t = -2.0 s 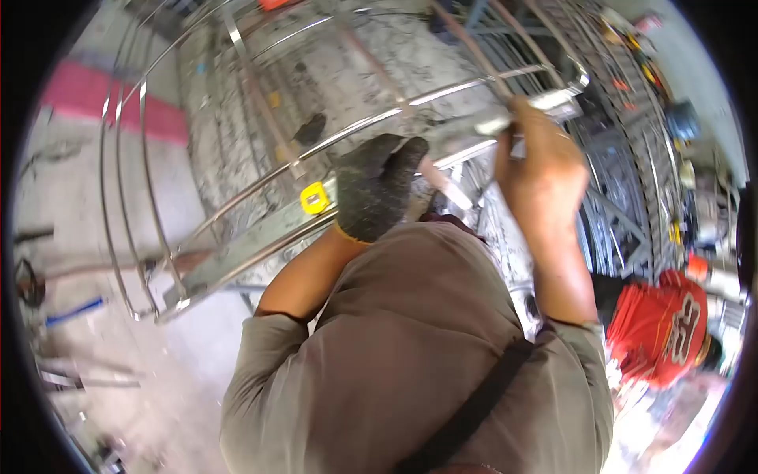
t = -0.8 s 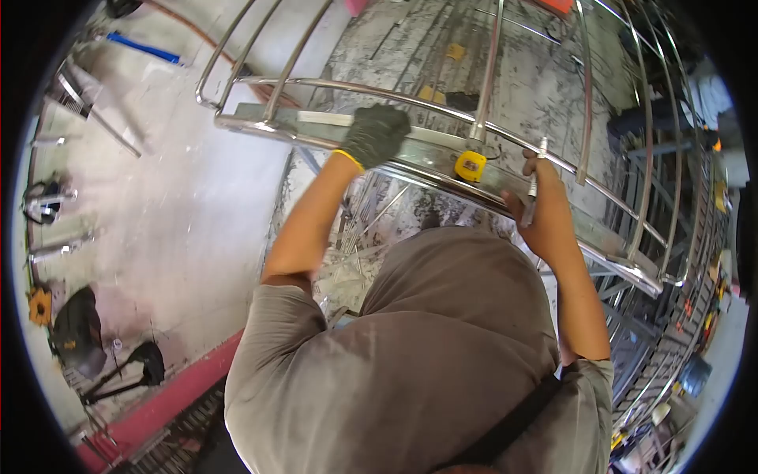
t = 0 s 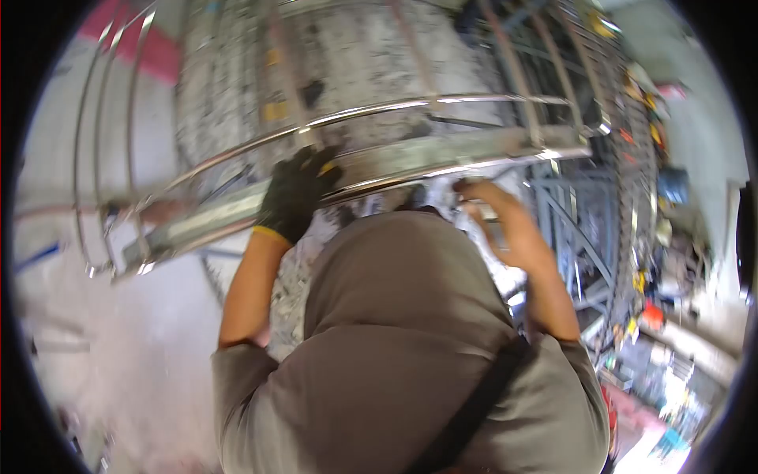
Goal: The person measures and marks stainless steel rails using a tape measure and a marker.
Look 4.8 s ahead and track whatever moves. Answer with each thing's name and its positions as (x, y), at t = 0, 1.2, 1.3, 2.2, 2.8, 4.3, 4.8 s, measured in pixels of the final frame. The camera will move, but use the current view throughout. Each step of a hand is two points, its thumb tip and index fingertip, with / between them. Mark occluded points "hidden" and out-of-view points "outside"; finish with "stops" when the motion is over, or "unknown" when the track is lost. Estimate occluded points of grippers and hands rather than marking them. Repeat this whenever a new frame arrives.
yellow tape measure: (326, 169) (421, 189) (444, 183) hidden hidden hidden hidden
white marker with red label: (493, 230) (599, 136) (592, 127) (557, 130) (556, 130) (529, 122) (528, 121)
left hand: (316, 187)/(336, 171) (447, 176)/(455, 164) (471, 167)/(475, 156) (481, 163)/(486, 145) (482, 162)/(486, 146) (476, 162)/(482, 146) (475, 162)/(481, 147)
right hand: (466, 214)/(466, 198) (579, 134)/(581, 132) (572, 129)/(575, 127) (549, 141)/(554, 140) (549, 142)/(554, 140) (531, 137)/(534, 136) (531, 136)/(537, 135)

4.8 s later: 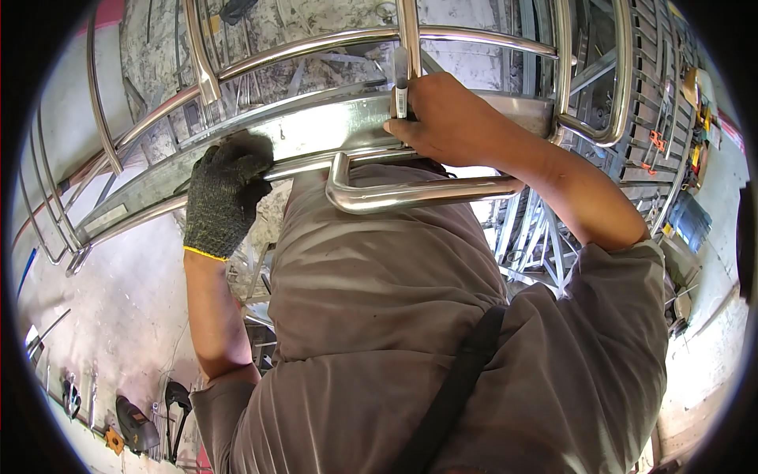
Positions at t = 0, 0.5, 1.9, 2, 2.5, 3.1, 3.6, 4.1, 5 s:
yellow tape measure: hidden hidden (202, 153) (171, 187) (176, 179) (160, 197) (147, 204) stops
white marker with red label: (400, 88) (400, 88) (497, 86) (483, 124) (407, 145) (411, 140) (406, 130) (388, 123) (512, 294)
left hand: (255, 183)/(264, 158) (256, 183)/(263, 158) (215, 156)/(211, 137) (185, 189)/(182, 179) (173, 183)/(179, 169) (160, 198)/(162, 180) (147, 202)/(150, 188) (148, 202)/(149, 192) (140, 205)/(147, 188)
right hand: (388, 125)/(422, 114) (391, 126)/(416, 118) (438, 89)/(465, 73) (438, 119)/(453, 101) (395, 123)/(387, 121) (402, 123)/(403, 117) (414, 131)/(406, 125) (325, 107)/(342, 98) (534, 193)/(482, 133)

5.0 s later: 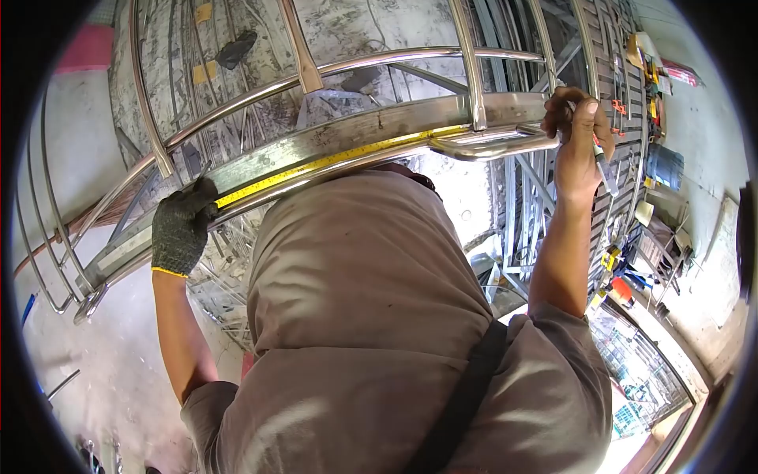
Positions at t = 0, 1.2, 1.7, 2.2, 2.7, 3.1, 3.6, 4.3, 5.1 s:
white marker with red label: (598, 156) (333, 176) (323, 179) (315, 167) (316, 175) (317, 171) (315, 169) (312, 154) (294, 140)
left hand: (201, 205)/(213, 184) (207, 208)/(212, 194) stops
right hand: (594, 100)/(556, 92) (292, 191)/(300, 182) (284, 190)/(287, 182) (273, 185)/(285, 177) (275, 184)/(287, 181) (278, 181)/(290, 175) (276, 181)/(288, 174) (266, 168)/(275, 161) (259, 167)/(276, 167)

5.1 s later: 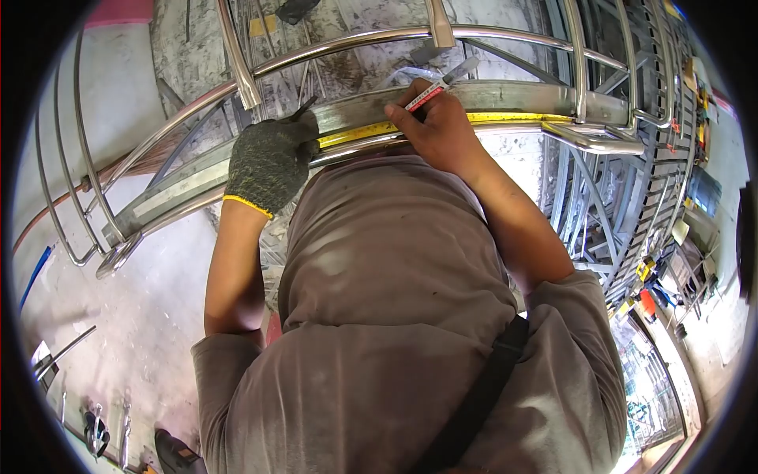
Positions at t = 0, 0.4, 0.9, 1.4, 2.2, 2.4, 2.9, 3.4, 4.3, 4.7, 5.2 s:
yellow tape measure: (311, 143) (312, 144) (312, 143) (312, 144) (317, 150) (321, 152) stops
white marker with red label: (434, 90) (433, 90) (423, 93) (425, 92) (452, 84) (451, 86) (451, 86) (427, 83) (423, 89) (410, 89) (401, 88)
left hand: (310, 143)/(311, 137) (309, 144)/(311, 135) (308, 144)/(312, 133) (306, 145)/(311, 135) (319, 158)/(323, 134) (319, 155)/(330, 138) (313, 163)/(326, 139) (317, 159)/(329, 139) (314, 167)/(321, 153) stops
right hand: (387, 110)/(404, 114) (391, 112)/(404, 115) (388, 116)/(404, 118) (387, 117)/(406, 118) (404, 104)/(415, 111) (406, 105)/(418, 113) (404, 111)/(416, 121) (386, 108)/(401, 116) (377, 119)/(396, 122) (366, 121)/(384, 123) (363, 119)/(381, 122)

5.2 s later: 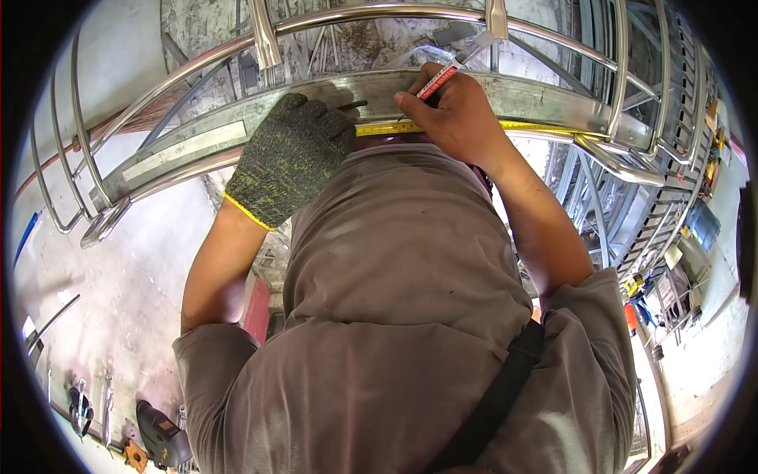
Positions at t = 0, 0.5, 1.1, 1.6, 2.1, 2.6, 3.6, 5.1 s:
yellow tape measure: (349, 132) (349, 131) (273, 139) (448, 244) (472, 233) (527, 214) (246, 149) (225, 184)
white marker with red label: (448, 72) (446, 71) (658, 282) (461, 269) (483, 244) (529, 229) (382, 154) (291, 153)
left hand: (335, 148)/(344, 132) (337, 148)/(346, 130) (258, 158)/(269, 138) (447, 207)/(431, 177) (431, 248)/(425, 228) (423, 283)/(434, 274) (158, 180)/(151, 170) (163, 173)/(163, 169)
right hand: (399, 98)/(418, 104) (399, 98)/(417, 104) (695, 227)/(692, 172) (402, 264)/(461, 218) (460, 243)/(475, 224) (522, 211)/(535, 216) (355, 121)/(366, 118) (272, 149)/(283, 126)

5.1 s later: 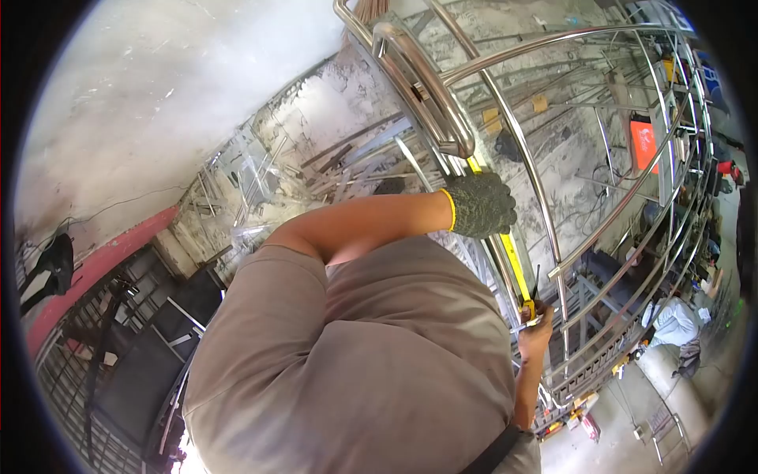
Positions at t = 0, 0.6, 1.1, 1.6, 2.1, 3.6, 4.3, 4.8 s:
yellow tape measure: (528, 310) (548, 294) (324, 15) (298, 39) (469, 33) (469, 46) stops
white marker with red label: (532, 322) (583, 372) (524, 167) (480, 115) (492, 118) (482, 111) (479, 105) (504, 110)
left hand: (499, 225)/(495, 217) (542, 276)/(578, 261) (349, 32)/(353, 15) (310, 51)/(324, 37) (443, 50)/(462, 57) (432, 65)/(454, 80) (422, 59)/(443, 74) (432, 61)/(456, 82)
right hand: (525, 307)/(536, 308) (586, 394)/(580, 339) (500, 142)/(506, 147) (460, 108)/(461, 105) (462, 104)/(461, 113) (452, 96)/(452, 107) (447, 94)/(446, 103) (469, 91)/(470, 101)

